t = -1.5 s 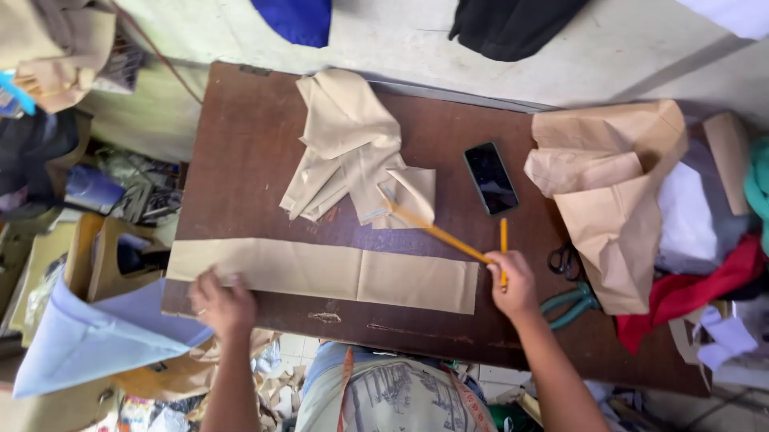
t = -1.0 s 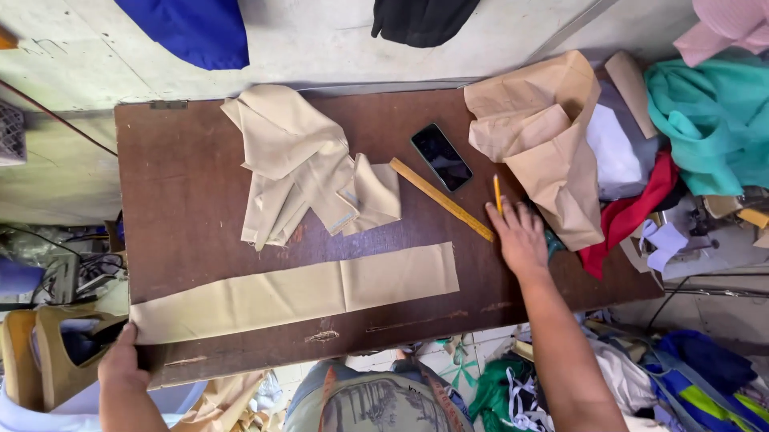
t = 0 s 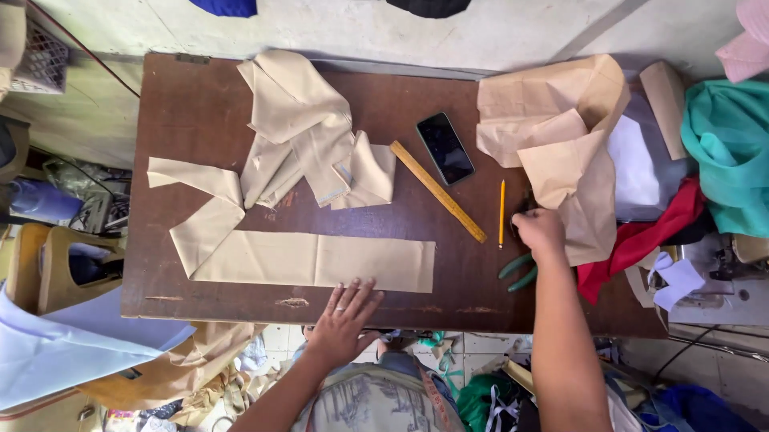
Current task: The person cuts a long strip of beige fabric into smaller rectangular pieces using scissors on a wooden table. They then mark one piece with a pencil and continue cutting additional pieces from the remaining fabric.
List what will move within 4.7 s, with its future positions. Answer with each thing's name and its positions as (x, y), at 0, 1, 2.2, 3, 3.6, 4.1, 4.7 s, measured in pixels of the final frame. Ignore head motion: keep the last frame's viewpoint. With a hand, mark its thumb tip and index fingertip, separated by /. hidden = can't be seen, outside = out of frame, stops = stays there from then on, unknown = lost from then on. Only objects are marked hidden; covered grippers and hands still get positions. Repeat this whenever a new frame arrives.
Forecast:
black scissors: (525, 210) (429, 331) (452, 354) (458, 347) (433, 363) (433, 335) (434, 337)
left hand: (382, 335)/(382, 292) (424, 284)/(428, 252) (427, 290)/(428, 253) (426, 289)/(426, 254) (427, 293)/(427, 258) stops
right hand: (519, 221)/(528, 230) (414, 342)/(416, 366) (446, 357)/(453, 380) (450, 363)/(463, 378) (424, 377)/(423, 400) (418, 344)/(421, 364) (419, 347)/(423, 369)

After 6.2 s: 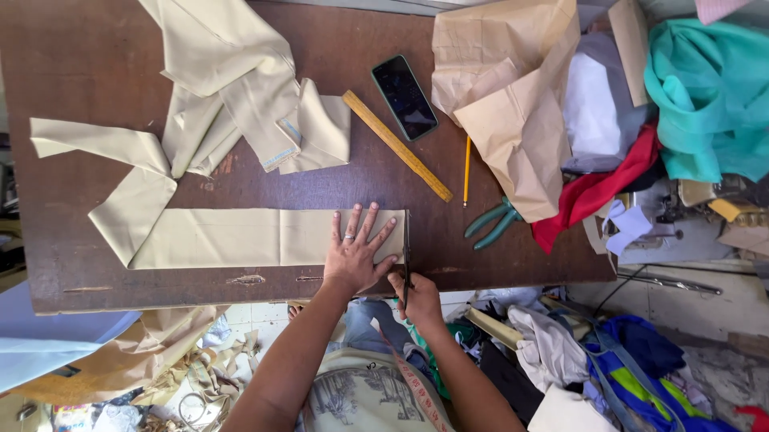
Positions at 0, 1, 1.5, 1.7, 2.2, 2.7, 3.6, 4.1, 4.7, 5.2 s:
black scissors: (406, 262) (231, 324) (204, 301) (204, 300) (198, 287) (195, 271) (334, 344) (403, 322) (451, 291) (448, 252)
long beige fabric strip: (186, 238) (186, 238) (186, 238) (186, 238) (186, 238) (186, 238) (176, 113) stops
left hand: (396, 259)/(396, 220) (169, 270)/(160, 259) (164, 270)/(157, 260) (164, 270)/(158, 260) (166, 269)/(161, 259) (166, 270)/(160, 259) (243, 158)/(222, 127) (308, 301)/(311, 291) (311, 276)/(309, 268) (398, 264)/(405, 264)
right hand: (389, 271)/(393, 293) (218, 345)/(224, 362) (187, 320)/(192, 340) (186, 321)/(192, 340) (182, 302)/(188, 323) (178, 285)/(186, 307) (320, 355)/(330, 377) (390, 339)/(391, 352) (454, 309)/(472, 319) (458, 264)/(479, 263)

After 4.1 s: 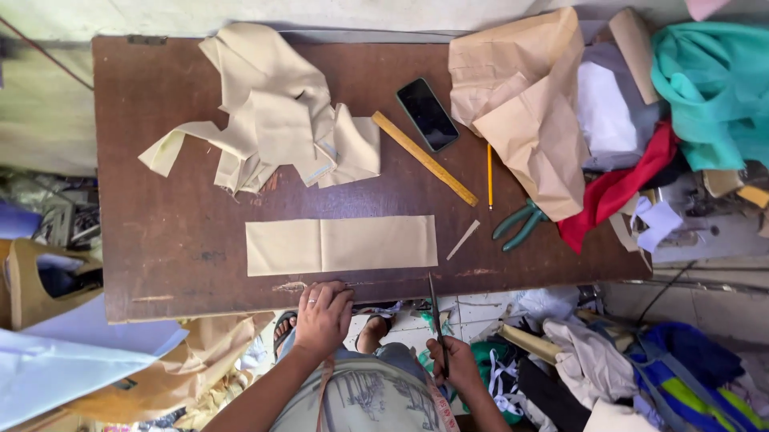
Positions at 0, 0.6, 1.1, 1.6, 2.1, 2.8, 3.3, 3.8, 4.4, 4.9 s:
black scissors: (439, 324) (483, 292) (478, 253) (466, 257) (469, 259) (454, 259) (437, 259) (422, 260) (398, 259) (374, 261)
left hand: (348, 302)/(350, 293) (350, 278)/(348, 272) (430, 266)/(437, 267) (428, 261)/(435, 264) (428, 261)/(437, 265) (429, 261)/(439, 265) (429, 262)/(436, 271) (431, 267)/(434, 274) (432, 265)/(437, 265) (433, 265)/(438, 265)
right hand: (427, 341)/(428, 354) (488, 309)/(507, 319) (489, 263)/(510, 262) (478, 266)/(498, 260) (478, 272)/(498, 261) (466, 271)/(485, 264) (451, 270)/(470, 263) (436, 271)/(453, 263) (407, 266)/(433, 264) (384, 269)/(411, 264)

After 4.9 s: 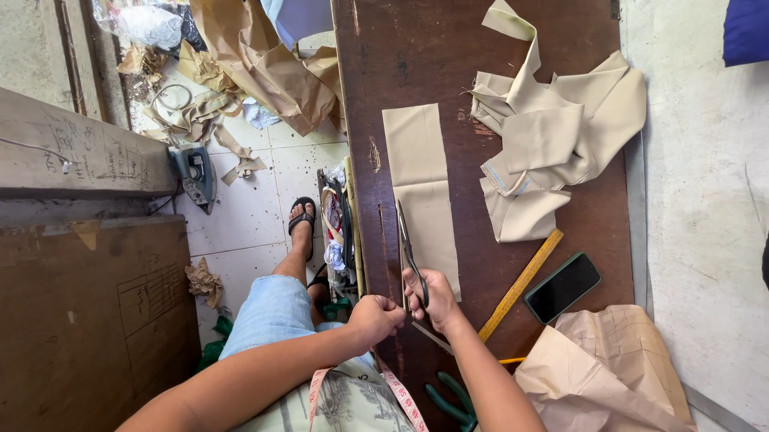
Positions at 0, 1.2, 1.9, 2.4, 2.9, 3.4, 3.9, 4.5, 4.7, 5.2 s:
black scissors: (408, 252) (403, 214) (401, 185) (396, 170) (391, 158) (379, 280) (347, 259) (365, 216) stops
wide beige fabric rectangle: (423, 202) (423, 202) (423, 202) (423, 202) (423, 202) (423, 202) (436, 202) (463, 177) stops
left hand: (403, 315)/(403, 320) (400, 313)/(400, 321) (401, 315)/(400, 323) (402, 316)/(398, 322) (402, 314)/(399, 322) (178, 214)/(173, 203) (408, 198)/(448, 189) (403, 198)/(436, 196) stops
right hand: (403, 264)/(406, 292) (392, 230)/(391, 238) (395, 194)/(402, 224) (389, 176)/(396, 208) (382, 171)/(380, 176) (356, 292)/(368, 310) (327, 257)/(307, 268) (347, 205)/(327, 207) (348, 209)/(326, 211) (345, 202)/(325, 211)

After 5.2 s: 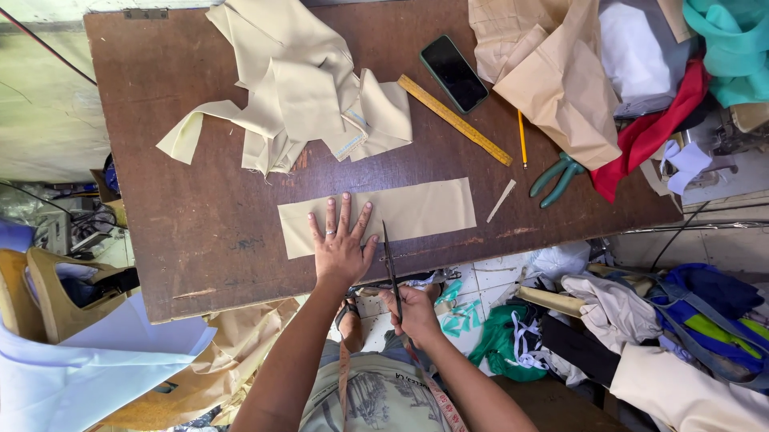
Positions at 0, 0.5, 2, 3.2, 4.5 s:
black scissors: (392, 271) (388, 257) (378, 286) (348, 265) (313, 231)
left hand: (376, 236)/(370, 204) (376, 237)/(370, 203) (316, 254)/(277, 209) stops
right hand: (381, 290)/(390, 309) (377, 276)/(384, 294) (373, 310)/(383, 324) (343, 289)/(363, 300) (297, 250)/(318, 258)

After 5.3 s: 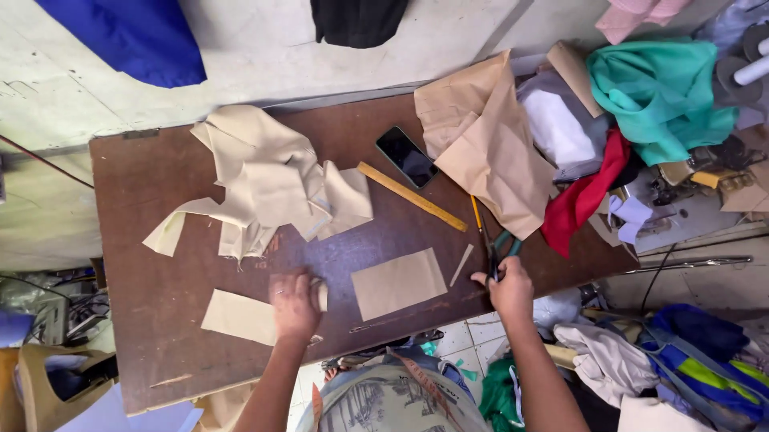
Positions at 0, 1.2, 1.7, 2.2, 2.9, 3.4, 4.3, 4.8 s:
yellow pencil: (477, 215) (463, 179) (434, 245) (410, 272) (404, 274) (300, 309) (305, 303) hidden
black scissors: (491, 253) (502, 240) (502, 240) (502, 240) (502, 240) (502, 240) (502, 240) hidden
wide beige fabric rectangle: (399, 283) (383, 269) (378, 258) stops
narrow beige fabric rectangle: (244, 317) (244, 317) (244, 317) (244, 317) (259, 319) (275, 309) stops
left hand: (316, 283)/(313, 279) (391, 287)/(378, 258) (390, 283)/(377, 248) (386, 286)/(373, 247) (264, 330)/(252, 317) (285, 319)/(269, 288) (276, 322)/(260, 289) (269, 380)/(275, 366)
right hand: (473, 276)/(503, 272) (465, 194)/(458, 180) (418, 237)/(409, 237) (392, 268)/(388, 266) (388, 277)/(390, 264) (283, 310)/(277, 310) (289, 306)/(289, 304) unknown

